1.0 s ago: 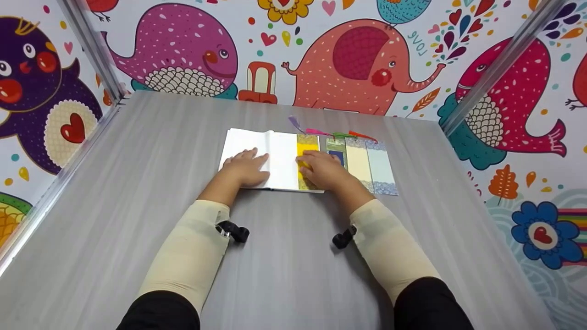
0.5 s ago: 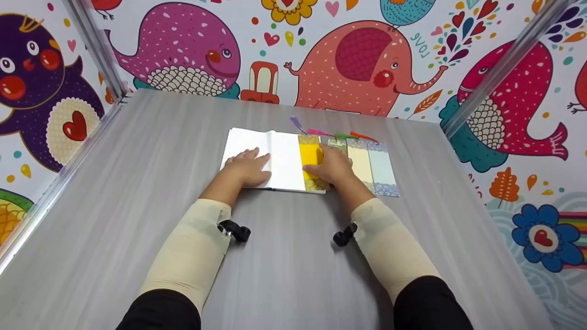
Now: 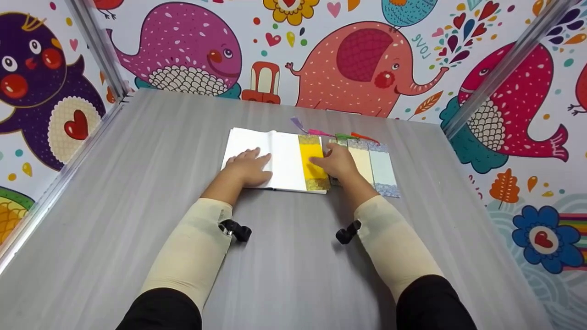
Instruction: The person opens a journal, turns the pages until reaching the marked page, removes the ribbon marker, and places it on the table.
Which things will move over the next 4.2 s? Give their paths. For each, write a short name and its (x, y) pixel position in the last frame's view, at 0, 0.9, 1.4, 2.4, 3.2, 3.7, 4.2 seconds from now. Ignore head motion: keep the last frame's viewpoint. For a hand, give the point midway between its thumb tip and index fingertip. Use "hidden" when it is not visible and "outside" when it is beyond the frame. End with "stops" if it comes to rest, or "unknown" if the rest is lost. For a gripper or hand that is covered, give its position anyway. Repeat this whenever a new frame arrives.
yellow bookmark with purple ribbon: (314, 162) (320, 159) (352, 154) hidden hidden hidden (405, 173)
right hand: (318, 158) (327, 155) (360, 150) unknown

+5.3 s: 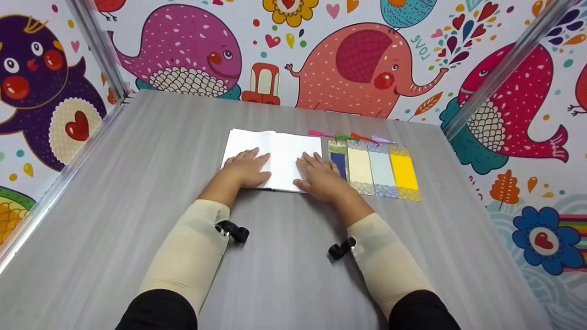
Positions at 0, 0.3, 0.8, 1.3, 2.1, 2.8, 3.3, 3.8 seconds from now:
black journal with white pages: (273, 161) (273, 161) (274, 160) (275, 159) (274, 155) (282, 156) (291, 156) (295, 158)

